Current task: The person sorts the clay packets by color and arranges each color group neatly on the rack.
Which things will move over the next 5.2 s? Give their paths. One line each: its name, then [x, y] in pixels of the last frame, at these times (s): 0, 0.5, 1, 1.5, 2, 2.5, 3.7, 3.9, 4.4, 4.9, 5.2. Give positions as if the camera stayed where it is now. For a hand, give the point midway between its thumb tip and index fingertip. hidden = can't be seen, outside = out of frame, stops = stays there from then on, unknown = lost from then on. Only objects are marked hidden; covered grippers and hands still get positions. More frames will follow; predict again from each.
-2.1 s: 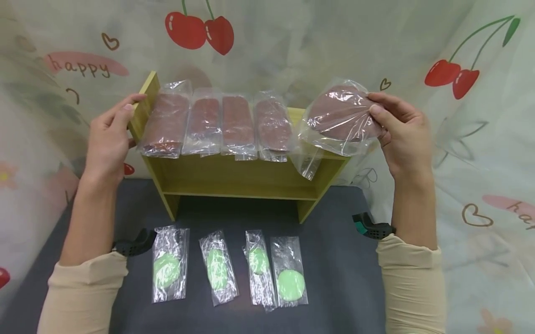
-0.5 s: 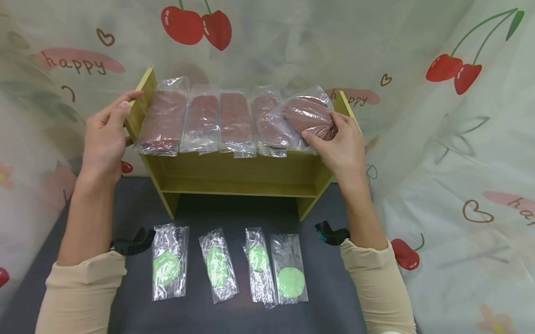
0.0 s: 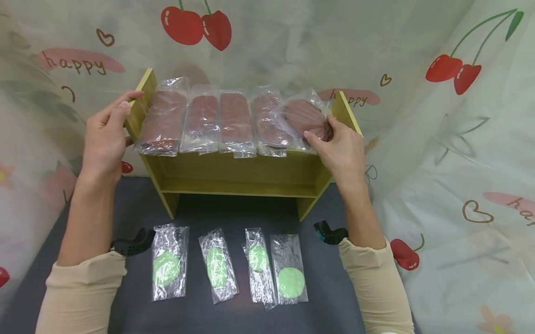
left hand: [140, 100] [139, 99] [137, 98] [132, 115] [133, 146] [133, 182] [149, 239] [149, 244] [154, 259] [166, 264] [171, 267]
right hand: [315, 125] [314, 124] [324, 115] [341, 112] [360, 112] [350, 122] stops

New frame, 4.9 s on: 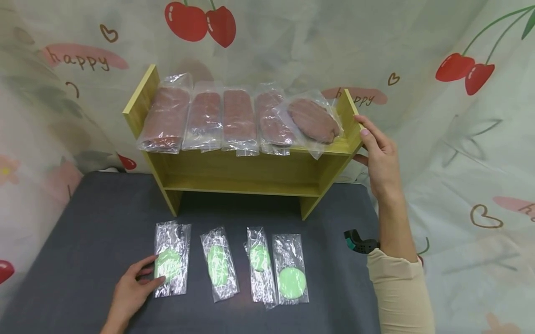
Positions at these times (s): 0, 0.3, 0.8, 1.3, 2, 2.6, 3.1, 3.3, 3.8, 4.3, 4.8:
round green clay packet: [171, 262] [172, 262] [176, 261] [177, 261] [173, 259] [173, 250] [175, 240] [176, 239] [179, 226] [184, 209] [188, 194]
left hand: [167, 262] [172, 265] [173, 264] [172, 263] [171, 259] [171, 255] [173, 246] [174, 244] [177, 232] [182, 214] [187, 200]

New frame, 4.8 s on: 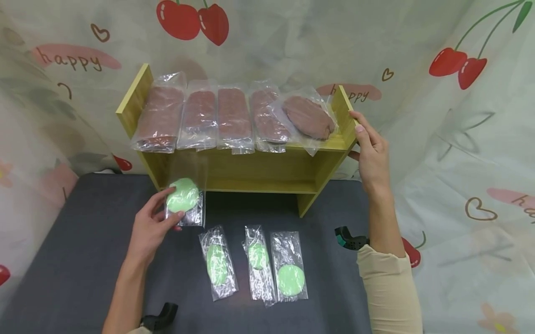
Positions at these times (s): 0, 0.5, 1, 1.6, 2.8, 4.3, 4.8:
round green clay packet: [184, 194] [185, 187] [183, 184] [186, 176] stops
left hand: [184, 200] [185, 191] [178, 189] [177, 186] [165, 196] [186, 244] [200, 253]

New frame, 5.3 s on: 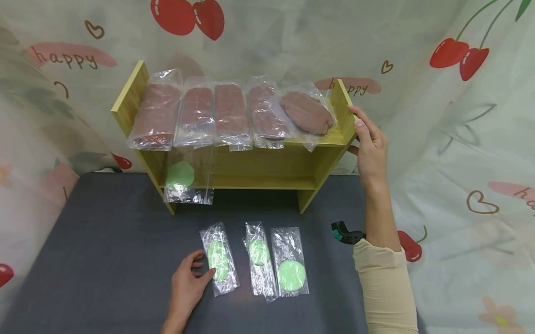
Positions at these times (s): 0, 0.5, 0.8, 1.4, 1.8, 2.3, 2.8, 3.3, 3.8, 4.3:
oblong green clay packet: [219, 260] [222, 258] [222, 257] [222, 254] [223, 252] [227, 253] [230, 249] [228, 242] [224, 231] [224, 217]
left hand: [212, 255] [223, 255] [223, 254] [221, 255] [223, 253] [228, 254] [228, 257] [225, 251] [221, 244] [221, 233]

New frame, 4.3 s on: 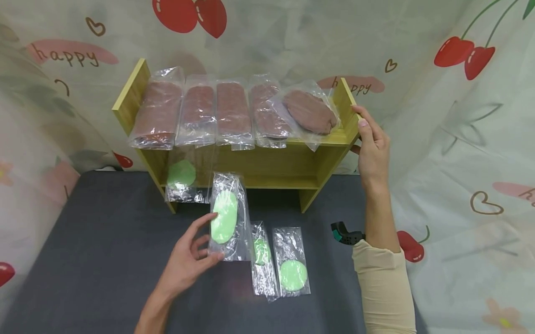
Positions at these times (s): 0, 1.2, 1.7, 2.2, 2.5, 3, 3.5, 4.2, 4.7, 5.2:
oblong green clay packet: [226, 217] [213, 178] [216, 173] [218, 169] stops
left hand: [222, 233] [213, 189] [214, 181] [218, 177] [218, 177] [218, 175] [216, 178] [217, 199] [228, 225] [237, 240]

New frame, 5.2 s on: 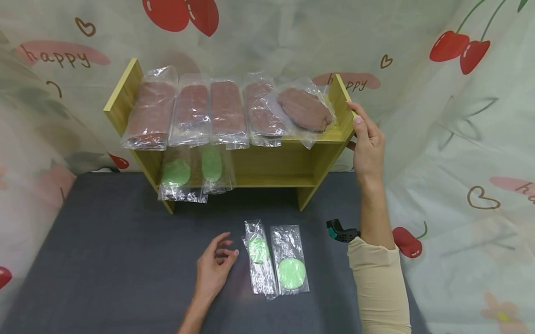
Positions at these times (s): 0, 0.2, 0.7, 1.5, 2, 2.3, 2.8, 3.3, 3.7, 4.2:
small round green clay packet: [259, 255] [259, 255] [259, 255] [262, 255] [264, 254] [255, 252] [254, 254] [252, 251] [254, 245] [253, 238]
left hand: [235, 239] [240, 243] [249, 251] [262, 253] [259, 253] [249, 250] [249, 252] [248, 249] [249, 246] [248, 240]

